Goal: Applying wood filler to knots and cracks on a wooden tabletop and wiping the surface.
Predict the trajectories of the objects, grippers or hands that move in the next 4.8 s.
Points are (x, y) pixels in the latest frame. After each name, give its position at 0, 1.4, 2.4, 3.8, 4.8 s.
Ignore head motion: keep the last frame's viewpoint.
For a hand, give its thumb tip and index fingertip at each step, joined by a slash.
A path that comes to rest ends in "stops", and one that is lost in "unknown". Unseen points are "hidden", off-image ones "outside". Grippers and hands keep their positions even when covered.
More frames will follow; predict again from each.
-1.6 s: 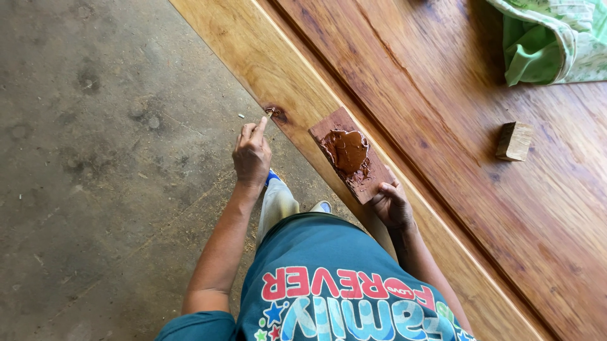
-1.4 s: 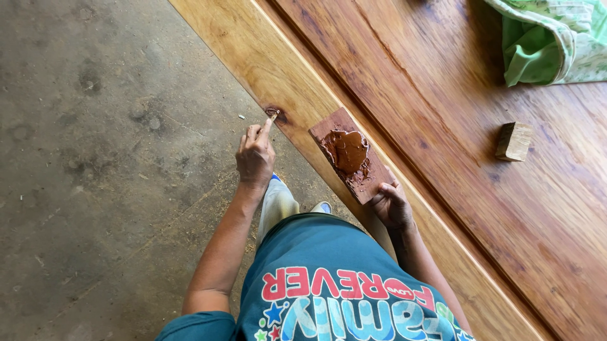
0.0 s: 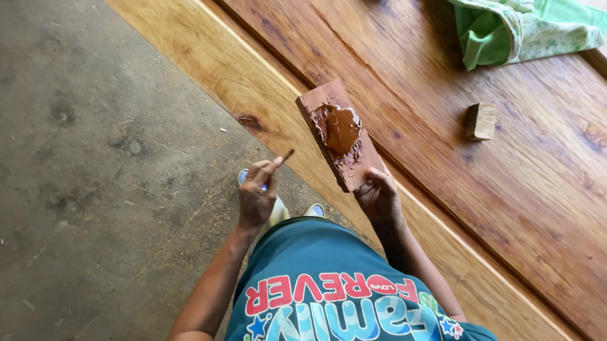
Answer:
thin wooden applicator stick: (281, 160) (233, 132) (218, 140) (221, 105) (199, 85)
reddish wooden board with filler: (340, 135) (345, 154) (344, 153) (333, 196) (313, 210)
left hand: (275, 171)/(281, 160) (231, 145)/(231, 133) (216, 148)/(219, 140) (210, 110)/(221, 106) (193, 87)/(200, 84)
right hand: (373, 175)/(371, 161) (368, 180)/(374, 182) (366, 183)/(372, 162) (335, 239)/(352, 227) (304, 249)/(323, 232)

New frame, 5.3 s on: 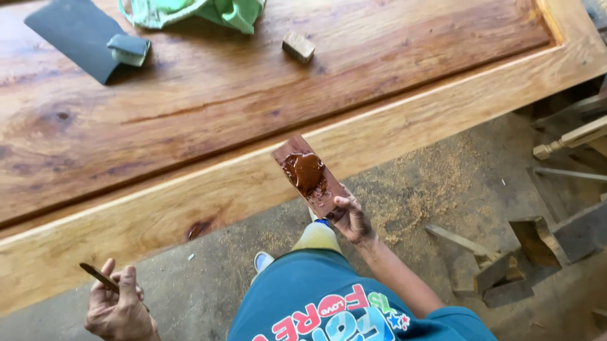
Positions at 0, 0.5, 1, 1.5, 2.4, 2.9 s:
thin wooden applicator stick: (102, 278) (217, 168) (289, 11) (371, 72) (214, 246) (209, 238)
reddish wooden board with filler: (309, 176) (359, 138) (412, 113) (380, 89) (325, 137) (325, 145)
left hand: (125, 270)/(112, 265) (230, 160)/(214, 151) outside (368, 80)/(367, 78) (217, 258)/(208, 249) (210, 246)/(207, 238)
right hand: (336, 202)/(327, 182) (391, 154)/(375, 140) (424, 116)/(408, 101) (410, 103)/(397, 99) (359, 144)/(344, 137) (358, 153)/(346, 147)

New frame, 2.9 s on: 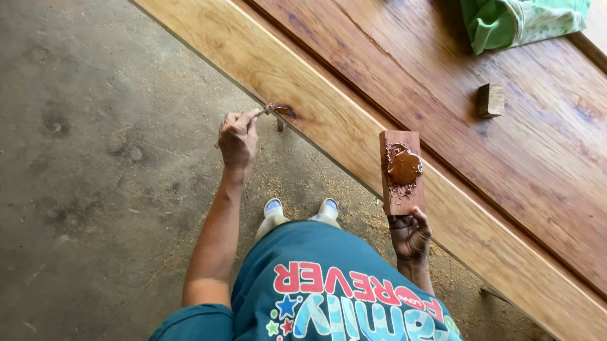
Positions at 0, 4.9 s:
green patterned cloth: (522, 21) outside
right hand: (415, 209)/(413, 194) outside

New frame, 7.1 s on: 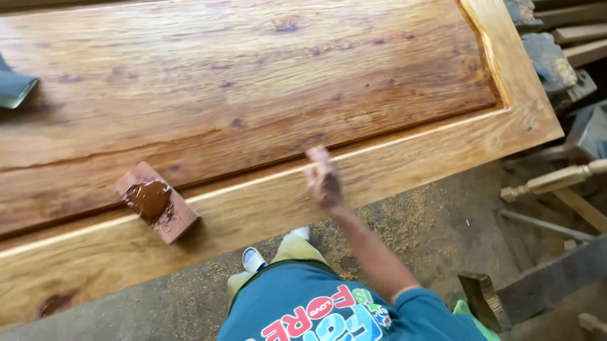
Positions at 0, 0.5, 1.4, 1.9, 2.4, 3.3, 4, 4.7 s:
thin wooden applicator stick: hidden hidden outside outside outside outside (155, 140) (181, 107)
reddish wooden board with filler: (156, 202) (156, 202) (156, 202) (156, 202) (150, 191) (189, 180) (242, 134) (231, 115)
right hand: (307, 167)/(309, 152) (327, 139)/(336, 124) (234, 185)/(227, 180) (193, 200)/(182, 194) (186, 192)/(179, 183) (223, 186)/(212, 172) (267, 155)/(265, 139) (258, 136)/(254, 123)

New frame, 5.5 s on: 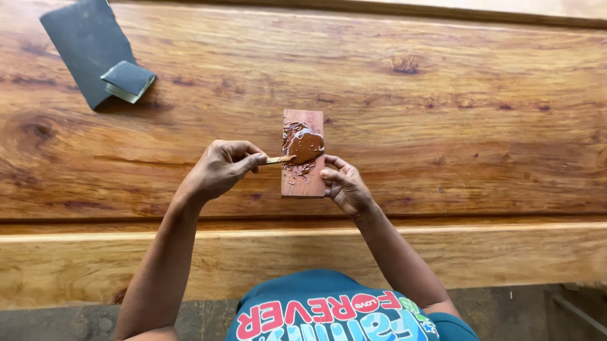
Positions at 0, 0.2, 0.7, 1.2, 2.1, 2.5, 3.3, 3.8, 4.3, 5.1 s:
thin wooden applicator stick: (273, 160) (277, 133) outside outside stops
reddish wooden board with filler: (303, 152) (288, 132) (291, 113) (294, 119) stops
left hand: (260, 158)/(264, 161) (264, 131)/(267, 136) (217, 4)/(217, 5) outside outside outside outside outside outside outside
right hand: (324, 172)/(320, 157) (306, 153)/(303, 136) (308, 134)/(305, 115) (312, 134)/(305, 118) stops

